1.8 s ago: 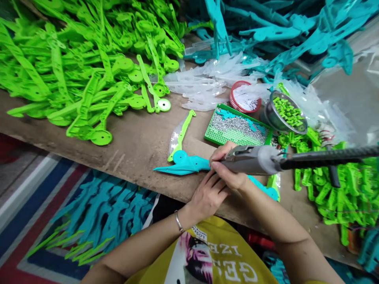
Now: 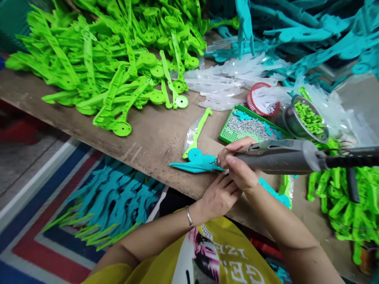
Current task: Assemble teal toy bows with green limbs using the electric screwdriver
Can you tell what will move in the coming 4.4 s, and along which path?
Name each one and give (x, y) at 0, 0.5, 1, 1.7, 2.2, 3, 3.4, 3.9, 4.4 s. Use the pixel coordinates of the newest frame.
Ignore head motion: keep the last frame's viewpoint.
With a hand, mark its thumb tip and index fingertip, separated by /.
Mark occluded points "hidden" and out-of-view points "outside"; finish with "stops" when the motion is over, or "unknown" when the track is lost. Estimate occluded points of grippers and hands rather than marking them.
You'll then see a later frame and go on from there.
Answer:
grey electric screwdriver: (278, 158) (280, 162) (288, 144) (295, 129) (292, 124) (260, 130) (239, 135) (301, 145) (293, 131)
teal toy bow with green limbs: (238, 171) (240, 172) (239, 175) (241, 173) (242, 172) (239, 168) (229, 169) (248, 179) (251, 176)
left hand: (238, 195)/(243, 190) (237, 195)/(243, 189) (236, 194)/(239, 190) (240, 193)/(247, 185) (239, 193)/(246, 185) (237, 197)/(244, 191) (237, 194)/(242, 189) (216, 184)/(228, 174) (189, 164)/(198, 161)

